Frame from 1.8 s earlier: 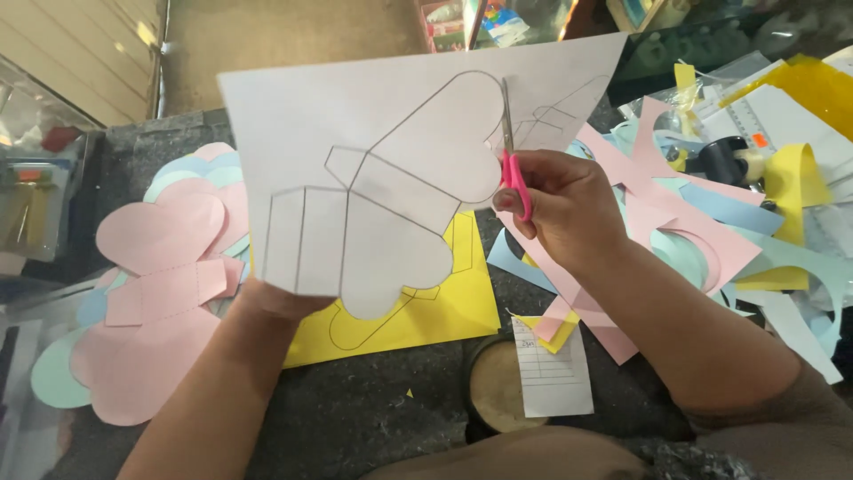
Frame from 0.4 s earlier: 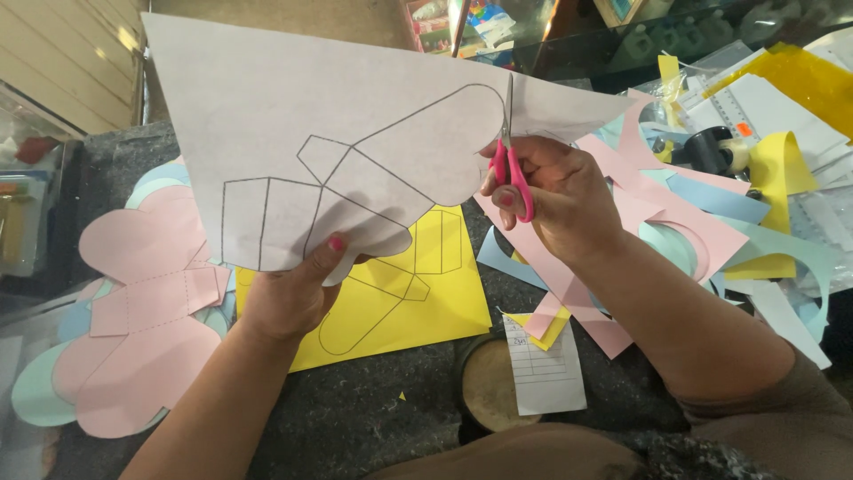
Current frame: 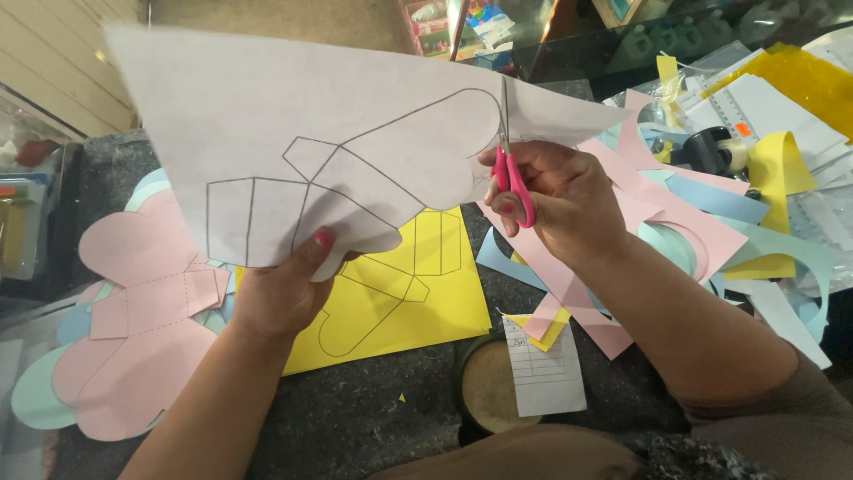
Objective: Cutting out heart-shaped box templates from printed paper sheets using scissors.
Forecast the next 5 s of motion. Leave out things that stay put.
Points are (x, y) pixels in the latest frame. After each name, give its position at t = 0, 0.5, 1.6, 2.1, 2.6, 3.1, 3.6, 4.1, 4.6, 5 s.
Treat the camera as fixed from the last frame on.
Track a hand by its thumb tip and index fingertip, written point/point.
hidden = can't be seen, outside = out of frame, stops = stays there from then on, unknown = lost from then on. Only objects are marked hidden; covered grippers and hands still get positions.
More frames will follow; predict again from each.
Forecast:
pink-handled scissors: (507, 160) (501, 164) (491, 178) (490, 182) (493, 193) (496, 203) (493, 230) stops
white paper heart box template: (336, 173) (312, 165) (274, 160) (271, 161) (285, 170) (291, 178) (319, 201) (322, 207) stops
left hand: (311, 242)/(312, 204) (288, 225)/(293, 201) (242, 230)/(214, 169) (242, 222)/(229, 211) (249, 232)/(239, 216) (244, 241)/(239, 227) (258, 259)/(257, 248) (263, 258)/(257, 247) (260, 259)/(260, 245) (265, 258)/(262, 242)
right hand: (494, 199)/(488, 161) (496, 205)/(493, 173) (495, 224)/(486, 182) (499, 227)/(492, 189) (504, 240)/(490, 201) (513, 248)/(500, 208) (512, 274)/(490, 241) (516, 279)/(489, 242) (515, 270)/(487, 235) (512, 268)/(486, 236)

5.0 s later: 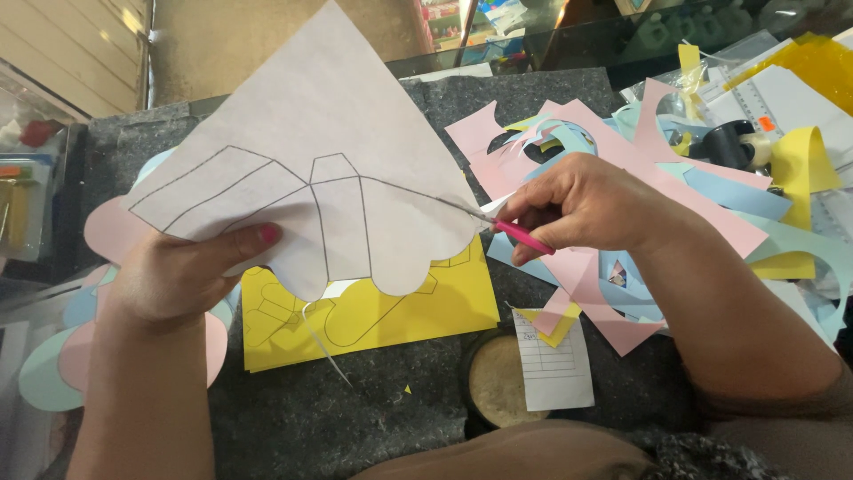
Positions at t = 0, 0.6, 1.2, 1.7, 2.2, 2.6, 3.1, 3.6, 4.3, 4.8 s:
pink-handled scissors: (501, 225) (498, 239) (492, 233) (489, 236) (488, 239) (487, 236) (485, 242) stops
white paper heart box template: (331, 196) (342, 205) (355, 214) (356, 217) (356, 218) (353, 217) (367, 226) (372, 229) (377, 228) (380, 232)
left hand: (272, 247)/(269, 231) (272, 248)/(279, 215) (284, 258)/(293, 235) (281, 269)/(289, 249) (268, 265)/(284, 253) (281, 261)/(284, 244) (292, 274)/(301, 254) (295, 269)/(306, 246) (303, 268)/(322, 239) (307, 272)/(325, 247)
right hand: (522, 262)/(496, 228) (527, 279)/(505, 252) (515, 277)/(515, 251) (509, 277)/(509, 253) (508, 278)/(515, 259) (508, 266)/(505, 255) (510, 267)/(511, 251) (513, 260)/(502, 249) (503, 262)/(500, 245) (498, 258)/(536, 241)

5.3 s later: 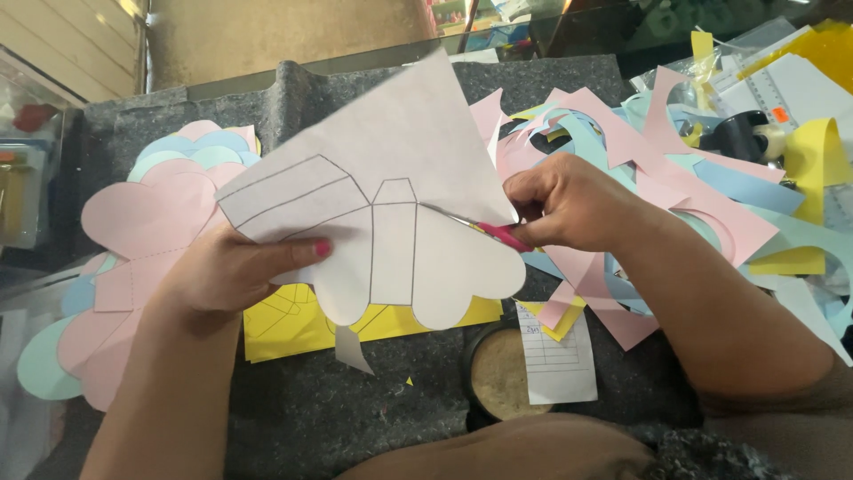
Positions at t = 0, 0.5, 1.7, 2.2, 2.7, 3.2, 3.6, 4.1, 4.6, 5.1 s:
pink-handled scissors: (484, 228) hidden (454, 183) (449, 181) (445, 172) (439, 168) (475, 129) (474, 210) (481, 206) (482, 202)
white paper heart box template: (386, 219) (402, 210) (423, 210) (422, 210) (423, 210) (419, 206) (435, 172) (389, 170) (405, 193) (406, 193)
left hand: (315, 257)/(326, 239) (331, 251)/(347, 234) (351, 258)/(377, 239) (356, 261)/(385, 237) (346, 261)/(372, 237) (346, 260)/(378, 235) (360, 349)/(429, 228) (347, 197)/(356, 235) (361, 216)/(367, 240) (357, 222)/(370, 229)
right hand: (515, 248)/(508, 237) (482, 255)/(468, 225) (482, 226)/(462, 205) (483, 209)/(464, 207) (489, 235)/(496, 194) (493, 229)/(487, 202) (490, 233)/(497, 181) (477, 249)/(469, 215) (482, 254)/(473, 212) (487, 249)/(479, 209)

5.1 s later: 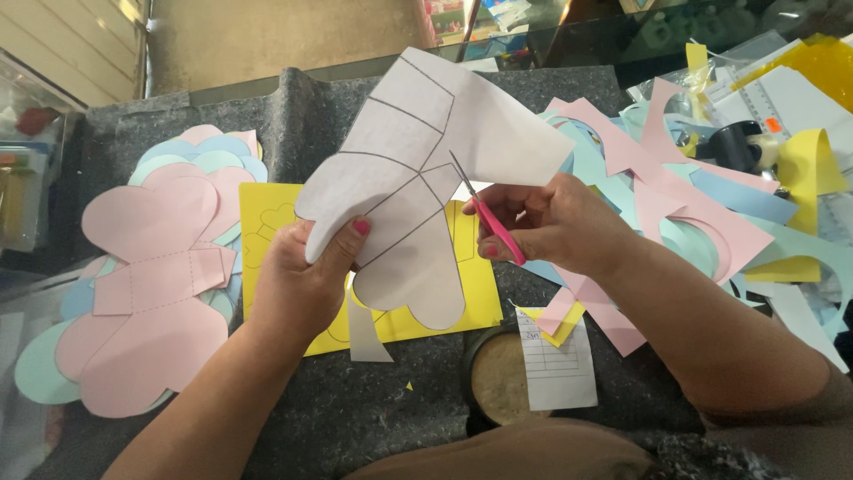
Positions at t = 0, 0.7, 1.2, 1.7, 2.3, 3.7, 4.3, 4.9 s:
pink-handled scissors: (481, 209) (482, 210) (481, 210) (480, 208) (481, 205) (485, 215) (490, 223) (488, 234)
white paper heart box template: (407, 200) (404, 200) (404, 199) (402, 199) (398, 198) (421, 214) (430, 225) (430, 230)
left hand: (357, 228)/(370, 235) (356, 233)/(366, 229) (354, 232)/(366, 234) (351, 233)/(362, 231) (354, 228)/(357, 235) (398, 256)/(410, 249) (419, 266)/(437, 276) (430, 268)/(449, 321)
right hand: (486, 255)/(477, 216) (485, 257)/(478, 219) (484, 258)/(476, 219) (485, 252)/(480, 222) (485, 246)/(477, 218) (478, 235)/(472, 210) (477, 232)/(466, 212) (474, 240)/(465, 219)

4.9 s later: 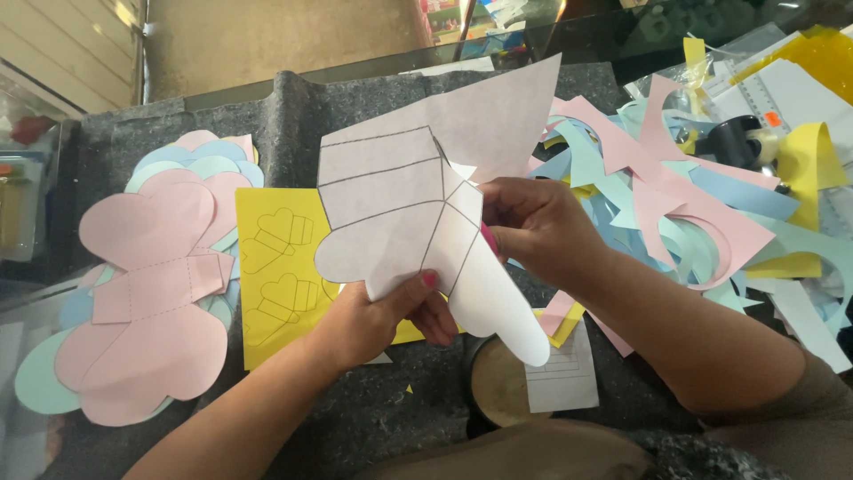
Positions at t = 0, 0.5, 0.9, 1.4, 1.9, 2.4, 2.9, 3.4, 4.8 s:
pink-handled scissors: (485, 232) (487, 237) (467, 190) (491, 176) (499, 189) stops
white paper heart box template: (426, 229) (431, 237) (434, 243) (419, 217) (379, 204) (387, 218) (387, 218) (387, 218) (394, 231)
left hand: (427, 267)/(446, 320) (436, 274)/(454, 332) (441, 282)/(455, 340) (409, 260)/(423, 271) (342, 209)/(342, 198) (350, 221)/(350, 216) (350, 217)/(352, 223) (352, 218)/(353, 226) (362, 228)/(362, 246)
right hand: (470, 238)/(461, 217) (472, 235)/(459, 214) (470, 230)/(462, 198) (493, 214)/(483, 195) (492, 238)/(486, 197) (490, 237)/(484, 194) (490, 236)/(483, 192) (492, 236)/(483, 193) (494, 227)/(486, 186)

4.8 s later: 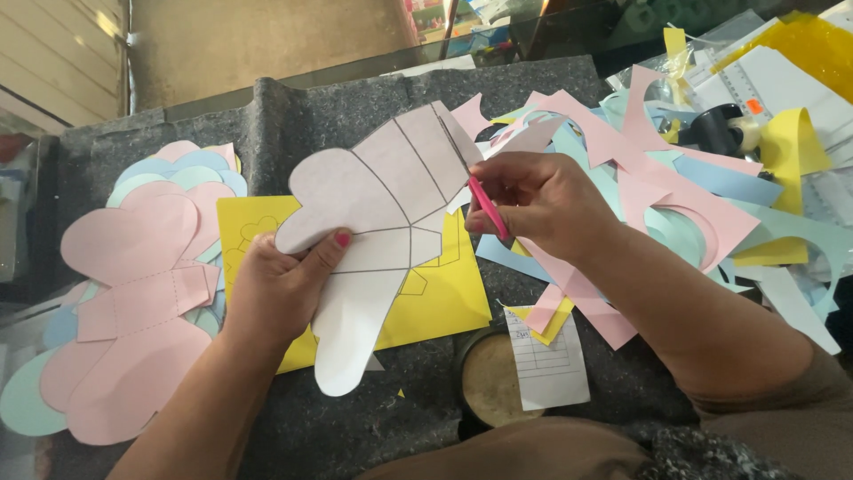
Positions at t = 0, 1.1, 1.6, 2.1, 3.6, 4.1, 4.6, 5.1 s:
pink-handled scissors: (475, 185) (484, 186) (509, 146) (491, 252) (483, 263) (482, 263) (483, 260) (500, 260)
white paper heart box template: (377, 235) (384, 249) (379, 228) (361, 222) (376, 244) (376, 245) (378, 245) (369, 243)
left hand: (345, 233)/(346, 251) (358, 249)/(362, 243) (352, 233)/(350, 233) (336, 224)/(330, 237) (348, 246)/(339, 240) (350, 247)/(341, 241) (350, 251)/(341, 235) (341, 248)/(330, 235)
right hand: (477, 227)/(467, 186) (476, 212)/(474, 185) (494, 182)/(494, 154) (492, 284)/(482, 251) (504, 302)/(483, 272) (507, 299)/(484, 266) (504, 295)/(483, 265) (523, 293)/(499, 259)

